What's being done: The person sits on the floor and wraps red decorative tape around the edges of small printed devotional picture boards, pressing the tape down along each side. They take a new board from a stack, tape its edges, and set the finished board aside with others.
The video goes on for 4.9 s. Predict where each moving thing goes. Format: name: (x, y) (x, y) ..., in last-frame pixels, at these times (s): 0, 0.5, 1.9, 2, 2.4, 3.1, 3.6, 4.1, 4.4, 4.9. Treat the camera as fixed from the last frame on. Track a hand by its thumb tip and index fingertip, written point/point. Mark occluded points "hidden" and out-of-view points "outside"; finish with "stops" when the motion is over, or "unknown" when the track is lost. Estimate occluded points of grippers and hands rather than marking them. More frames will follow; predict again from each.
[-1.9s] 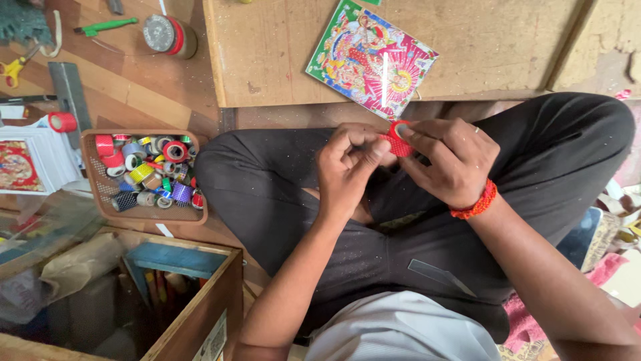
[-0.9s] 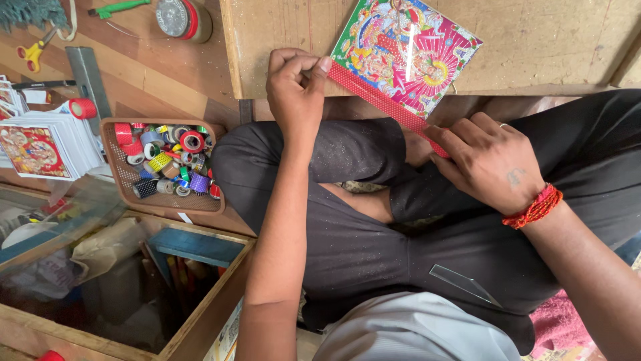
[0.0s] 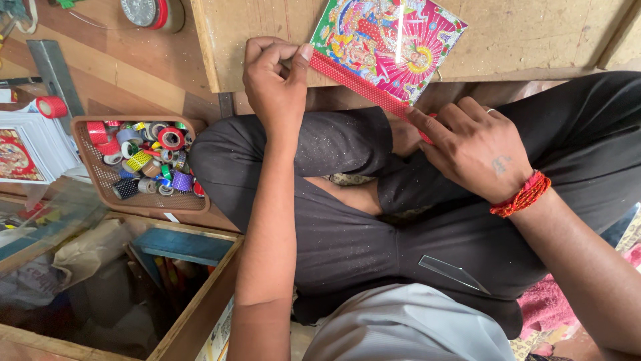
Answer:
pink and green devotional picture board: (389, 40) (389, 40) (383, 47) (385, 46) (387, 43) (382, 64) (381, 69) (379, 65) (372, 66) (347, 70)
red polka-dot tape roll: (428, 130) (426, 132) (416, 125) (416, 125) (416, 125) (411, 130) (409, 132) (395, 130) (393, 136) (403, 132)
left hand: (309, 47)/(299, 53) (309, 47)/(299, 54) (424, 103)/(370, 45) (420, 101)/(370, 41) (355, 67)/(305, 14) (329, 100)/(314, 71) (340, 113)/(335, 70) (326, 109)/(334, 71) (313, 104)/(328, 75) (300, 111)/(325, 83)
right hand: (425, 145)/(411, 110) (424, 143)/(415, 112) (423, 102)/(396, 85) (425, 102)/(398, 87) (425, 100)/(398, 84) (410, 116)/(407, 105) (400, 114)/(408, 98) (405, 126)/(388, 89) (402, 127)/(382, 83) (336, 109)/(315, 14)

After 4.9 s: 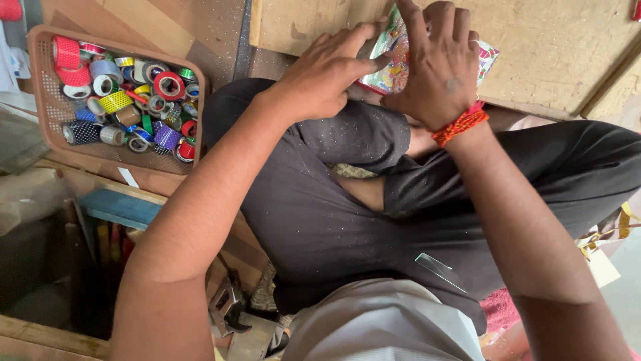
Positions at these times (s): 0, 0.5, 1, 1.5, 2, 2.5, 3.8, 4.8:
pink and green devotional picture board: (403, 60) (450, 75) (430, 66) (500, 99) (511, 199) (531, 240) (532, 192) (525, 190)
red polka-dot tape roll: (445, 129) (449, 130) (453, 130) (593, 135) (585, 196) (552, 227) (478, 146) (458, 136)
left hand: (341, 89)/(378, 67) (351, 93)/(371, 71) (348, 76)/(390, 61) (416, 126)/(428, 81) (622, 175)/(525, 151) (561, 209)/(524, 194) (516, 187)/(500, 93) (496, 178)/(451, 82)
right hand: (380, 95)/outside (366, 83)/(399, 12) (425, 89)/(402, 83) (483, 137)/(496, 121) (540, 225)/(560, 221) (533, 250)/(556, 241) (546, 214)/(605, 185) (560, 214)/(579, 201)

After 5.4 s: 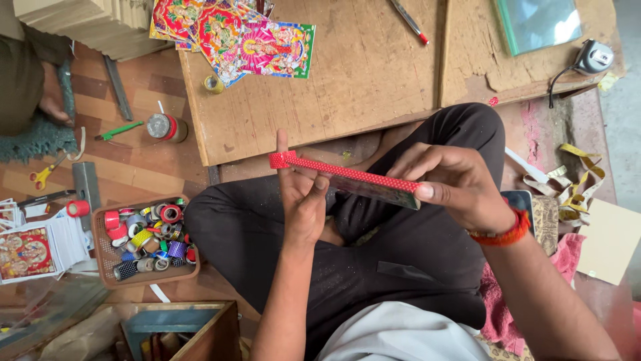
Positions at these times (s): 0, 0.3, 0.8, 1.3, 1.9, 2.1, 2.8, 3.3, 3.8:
pink and green devotional picture board: (361, 186) (362, 188) (362, 194) (355, 190) (398, 204) (396, 172) (397, 182) (381, 183) (365, 190)
red polka-dot tape roll: (282, 159) (291, 165) (294, 170) (286, 169) (371, 173) (316, 122) (304, 129) (301, 136) (305, 140)
left hand: (326, 179)/(281, 133) (327, 187)/(294, 135) (329, 194)/(300, 140) (326, 202)/(285, 143) (426, 227)/(389, 145) (328, 142)/(317, 93) (352, 138)/(306, 87) (345, 144)/(299, 97) (342, 151)/(309, 108)
right hand: (417, 190)/(408, 181) (411, 204)/(422, 194) (418, 213)/(474, 203) (409, 200)/(430, 195) (401, 215)/(405, 202) (401, 199)/(403, 182) (390, 187)/(399, 161) (384, 190)/(388, 168) (419, 182)/(410, 162)

